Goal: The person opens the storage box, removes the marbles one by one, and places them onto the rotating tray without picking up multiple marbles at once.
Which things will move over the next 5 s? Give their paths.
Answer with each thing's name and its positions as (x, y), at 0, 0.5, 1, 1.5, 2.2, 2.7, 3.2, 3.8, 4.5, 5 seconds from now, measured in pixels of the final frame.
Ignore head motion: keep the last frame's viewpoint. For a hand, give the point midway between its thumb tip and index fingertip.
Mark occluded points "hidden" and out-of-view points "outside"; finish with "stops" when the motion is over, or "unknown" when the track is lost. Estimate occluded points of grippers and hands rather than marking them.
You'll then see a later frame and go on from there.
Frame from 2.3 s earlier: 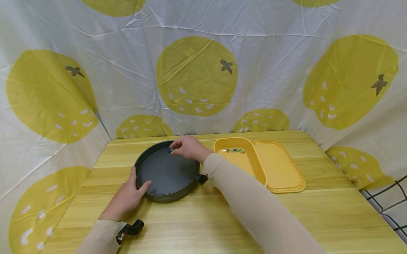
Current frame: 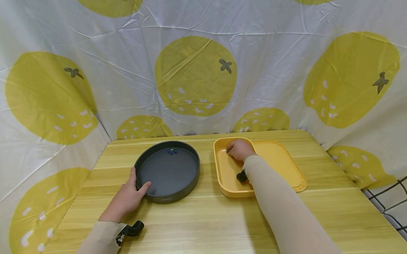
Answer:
blue glass marble: hidden (227, 149) (217, 137) (197, 136) (177, 144) (173, 147) (171, 158) stops
right hand: (231, 153) (230, 149) (221, 139) (201, 137) (181, 144) (177, 147) (193, 141) (228, 143) (235, 150) (235, 152)

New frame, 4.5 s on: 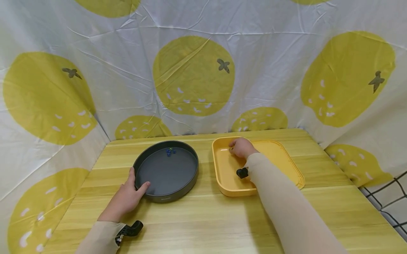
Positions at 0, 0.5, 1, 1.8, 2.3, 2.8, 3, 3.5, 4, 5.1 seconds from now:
yellow glass marble: hidden hidden hidden (211, 137) (187, 138) (174, 141) (170, 143) (171, 158) stops
right hand: (233, 150) (233, 151) (233, 152) (214, 139) (192, 140) (179, 142) (176, 142) (179, 139) (214, 128) (259, 159)

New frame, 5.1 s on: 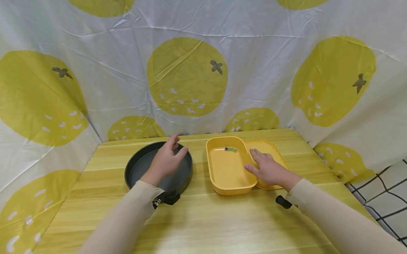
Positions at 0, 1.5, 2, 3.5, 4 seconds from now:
green glass marble: (232, 149) hidden hidden hidden (234, 139)
left hand: (187, 139) (244, 150) (241, 152) (248, 151) (240, 141)
right hand: (252, 158) (250, 169) stops

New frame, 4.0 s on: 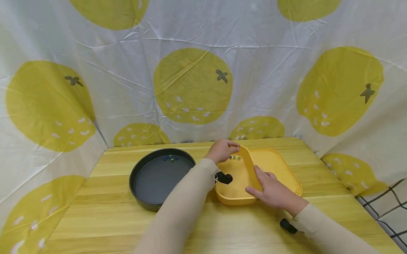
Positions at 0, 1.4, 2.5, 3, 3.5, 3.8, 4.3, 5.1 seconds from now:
green glass marble: (238, 147) (173, 152) hidden hidden hidden hidden hidden hidden
left hand: (245, 149) (179, 153) (205, 149) (234, 151) (247, 154) (246, 157) (246, 160) (247, 163)

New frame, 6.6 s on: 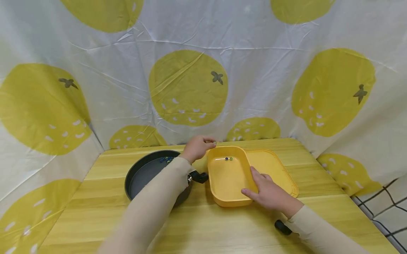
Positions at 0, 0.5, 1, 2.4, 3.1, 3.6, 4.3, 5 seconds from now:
yellow-green glass marble: (215, 144) (183, 146) (171, 152) hidden hidden hidden hidden hidden
left hand: (221, 144) (189, 147) (175, 152) (223, 148) (238, 158) (239, 160) (240, 165) (246, 160)

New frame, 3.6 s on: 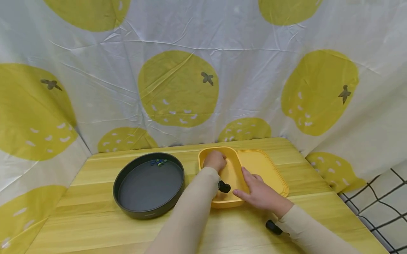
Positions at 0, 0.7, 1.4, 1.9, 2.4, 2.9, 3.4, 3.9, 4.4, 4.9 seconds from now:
green glass marble: hidden hidden hidden (227, 150) (209, 145) (185, 142) (170, 144) (161, 146) (157, 148) (157, 148)
left hand: (231, 160) (232, 166) (238, 161) (233, 152) (216, 145) (192, 142) (175, 143) (166, 147) (163, 148) (162, 149)

